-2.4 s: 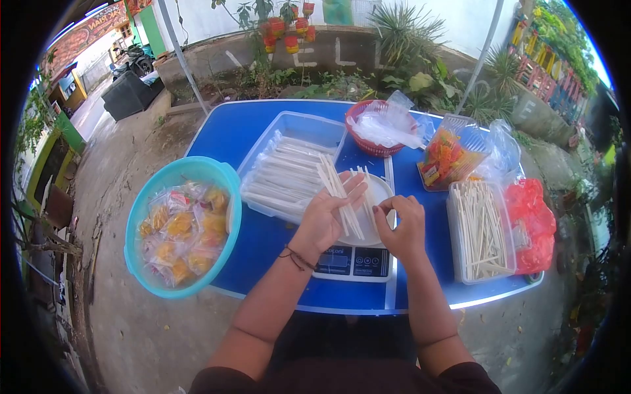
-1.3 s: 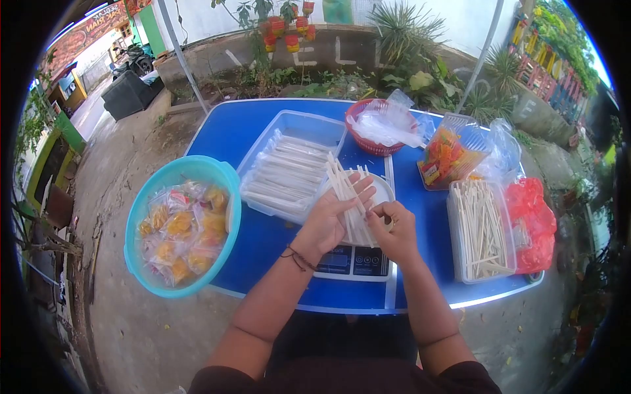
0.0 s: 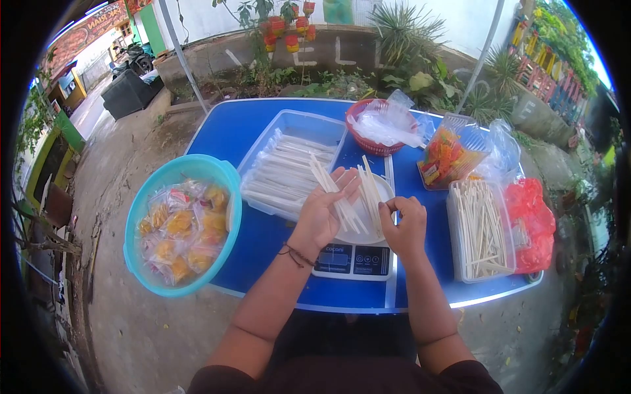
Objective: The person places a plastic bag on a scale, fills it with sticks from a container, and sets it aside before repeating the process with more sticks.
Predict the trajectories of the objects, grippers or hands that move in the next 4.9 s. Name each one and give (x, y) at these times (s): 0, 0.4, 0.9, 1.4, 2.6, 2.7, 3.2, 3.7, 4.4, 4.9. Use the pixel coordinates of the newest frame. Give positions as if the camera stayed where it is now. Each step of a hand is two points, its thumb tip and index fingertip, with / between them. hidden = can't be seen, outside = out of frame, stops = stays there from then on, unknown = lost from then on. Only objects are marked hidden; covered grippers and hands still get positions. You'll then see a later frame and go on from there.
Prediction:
right hand: (383, 206)/(387, 212) (384, 206)/(387, 213) (385, 206)/(388, 213) (382, 205)/(384, 206) (380, 202)/(381, 203) (380, 202)/(381, 203) (378, 203)/(380, 203) (383, 201)/(383, 202) (387, 202)/(389, 203) (362, 218)/(367, 219)

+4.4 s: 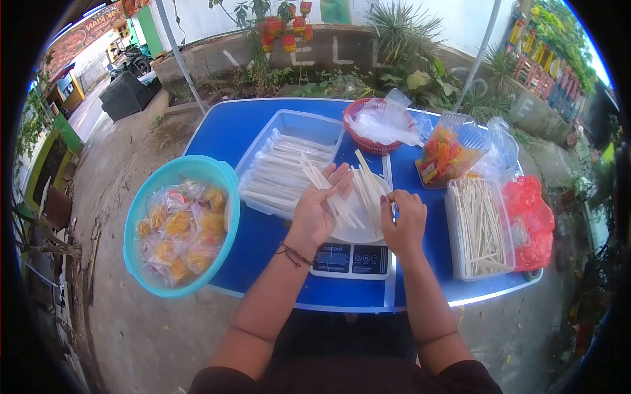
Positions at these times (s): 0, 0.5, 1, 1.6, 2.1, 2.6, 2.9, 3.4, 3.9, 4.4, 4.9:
bundle of wooden sticks: (329, 192) (340, 194) (347, 197) (338, 194) (338, 195) (342, 195) (337, 195) (344, 201) (348, 198) (347, 198) (333, 197)
left hand: (333, 189)/(334, 166) (349, 196)/(353, 171) (354, 202)/(360, 175) (348, 197)/(352, 172) (345, 199)/(354, 170) (348, 205)/(359, 173) (342, 203)/(351, 169) (349, 205)/(354, 172) (350, 198)/(353, 173) (351, 199)/(356, 172) (339, 193)/(343, 167)
right hand: (385, 201)/(387, 202) (360, 217)/(365, 218) (365, 211)/(368, 215) (371, 210)/(376, 213) (357, 223)/(363, 225) (357, 220)/(363, 222) (361, 221)/(367, 222) (363, 216)/(367, 219) (367, 211)/(371, 217) (365, 212)/(369, 216) (374, 206)/(380, 207)

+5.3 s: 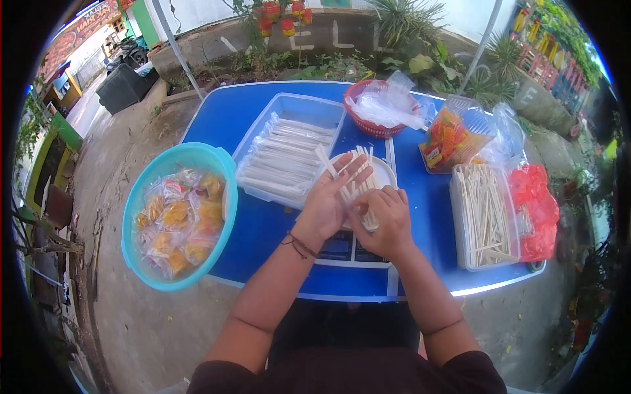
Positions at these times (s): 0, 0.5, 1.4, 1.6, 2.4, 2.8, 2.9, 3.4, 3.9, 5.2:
bundle of wooden sticks: (337, 181) (347, 178) (346, 176) (345, 177) (350, 177) (356, 177) (356, 177) (359, 177) (356, 173) (369, 174)
left hand: (345, 171)/(352, 156) (347, 179)/(357, 156) (346, 174)/(353, 157) (344, 173)/(350, 157) (352, 184)/(359, 158) (353, 188)/(362, 156) (354, 188)/(363, 157) (357, 188)/(364, 156) (357, 179)/(361, 157) (346, 173)/(354, 156)
right hand: (355, 214)/(361, 210) (366, 206)/(366, 200) (366, 203)/(367, 195) (364, 204)/(367, 194) (378, 191)/(390, 195) (366, 201)/(384, 204) (366, 200)/(382, 202) (365, 199)/(376, 191) (361, 203)/(374, 196) (371, 197)/(393, 197)

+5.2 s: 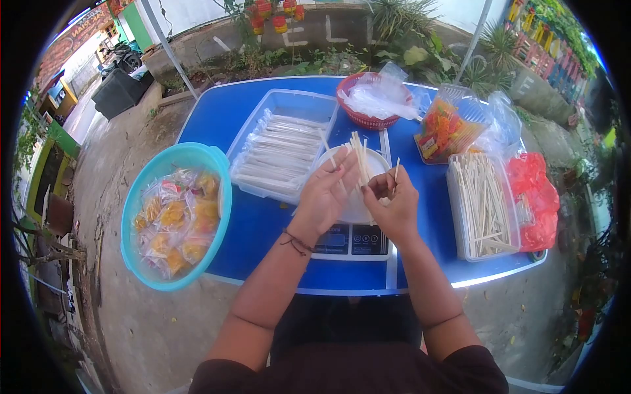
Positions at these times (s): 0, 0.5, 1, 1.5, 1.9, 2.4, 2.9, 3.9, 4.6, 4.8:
bundle of wooden sticks: (362, 165) (367, 177) stops
small clear plastic bag: hidden hidden hidden hidden hidden hidden (368, 99) (360, 198) (323, 185) (322, 188)
single wooden stick: (333, 164) (339, 172) (419, 174) hidden hidden hidden hidden hidden hidden hidden
left hand: (339, 166)/(347, 149) (337, 161)/(351, 147) (405, 198)/(403, 165) (470, 237)/(478, 204) (412, 215)/(425, 181) (363, 155)/(364, 129) (357, 128)/(364, 98) (364, 174)/(367, 168) (312, 150)/(318, 148) (321, 160)/(328, 160)
right hand: (366, 189)/(387, 188) (359, 191)/(374, 192) (429, 192)/(444, 194) (497, 214)/(507, 203) (434, 197)/(432, 189) (390, 136)/(383, 123) (393, 120)/(380, 103) (376, 164)/(383, 144) (353, 207)/(354, 189) (375, 182)/(385, 169)

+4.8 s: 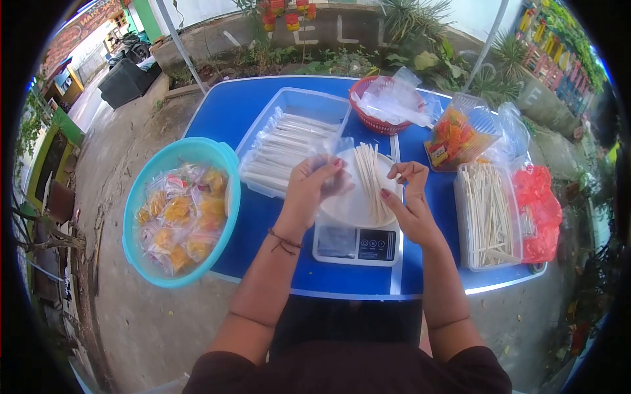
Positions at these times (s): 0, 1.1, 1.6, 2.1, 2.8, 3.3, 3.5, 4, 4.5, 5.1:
bundle of wooden sticks: (374, 182) (372, 172) (371, 174) (367, 174) (371, 186) (368, 189) (365, 192) (359, 182) (391, 164) (389, 172)
small clear plastic bag: (333, 192) (348, 198) (354, 200) (352, 196) (352, 195) (351, 197) (349, 196) (346, 200) (357, 202) (364, 204)
left hand: (334, 163)/(341, 163) (337, 162)/(346, 162) (335, 160)/(347, 158) (332, 160)/(348, 156) (336, 163)/(344, 162) (336, 162)/(344, 161) (335, 161)/(344, 160) (335, 161)/(349, 157) (341, 164)/(355, 158) (355, 177)/(370, 164)
right hand: (387, 188)/(397, 176) (370, 172)/(378, 156) (372, 174)/(381, 164) (365, 176)/(373, 163) (375, 179)/(380, 178) (370, 174)/(375, 171) (363, 180)/(369, 170) (360, 190)/(367, 181) (385, 159)/(378, 164) (378, 171)/(377, 169)

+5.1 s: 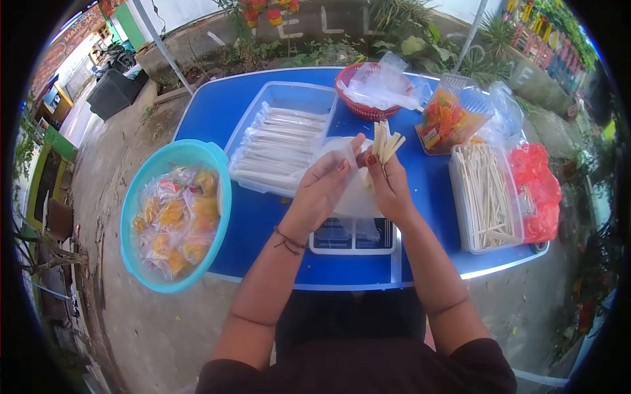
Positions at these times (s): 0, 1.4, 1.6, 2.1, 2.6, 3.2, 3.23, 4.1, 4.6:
bundle of wooden sticks: (380, 158) (374, 152) (383, 149) (428, 142) (397, 148) (405, 152) (406, 152) (384, 158) (383, 153)
small clear plastic bag: (356, 192) (362, 203) (360, 199) (361, 218) (366, 212) (367, 210) (367, 210) (361, 214) (362, 201)
left hand: (344, 165)/(359, 151) (360, 178)/(368, 180) (356, 170)/(362, 170) (366, 182)/(363, 176) (375, 191)/(375, 179) (370, 184)/(371, 170) (369, 182)/(369, 168) (369, 186)/(367, 181) (366, 179)/(366, 173)
right hand: (368, 157)/(367, 155) (371, 167)/(372, 161) (378, 162)/(378, 159) (422, 142)/(413, 141) (388, 153)/(388, 152) (395, 154)/(391, 148) (397, 154)/(392, 148) (380, 162)/(387, 161) (376, 165)/(383, 166)

